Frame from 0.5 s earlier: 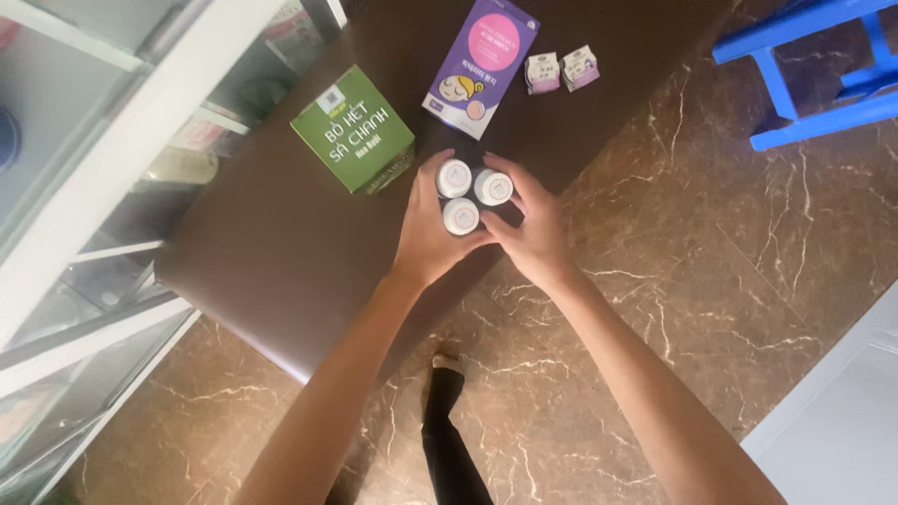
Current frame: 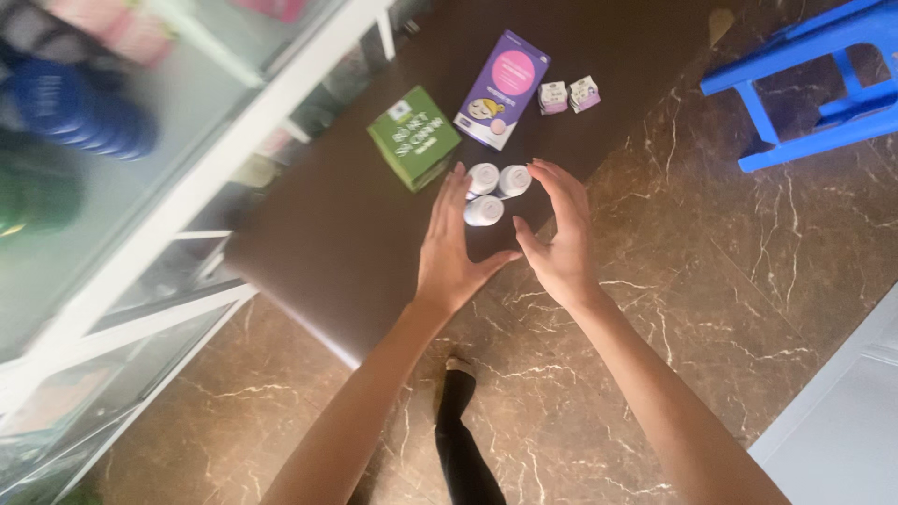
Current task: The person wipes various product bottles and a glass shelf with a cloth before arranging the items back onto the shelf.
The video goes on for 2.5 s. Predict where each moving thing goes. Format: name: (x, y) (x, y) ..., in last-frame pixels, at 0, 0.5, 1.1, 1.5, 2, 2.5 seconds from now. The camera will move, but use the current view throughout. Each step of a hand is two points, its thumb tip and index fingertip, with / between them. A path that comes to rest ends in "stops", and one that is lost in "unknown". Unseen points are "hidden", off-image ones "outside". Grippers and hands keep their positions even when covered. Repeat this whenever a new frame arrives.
left hand: (517, 257)/(467, 174) (378, 372)/(263, 280) unknown
right hand: (517, 222)/(530, 170) (364, 350)/(344, 280) unknown

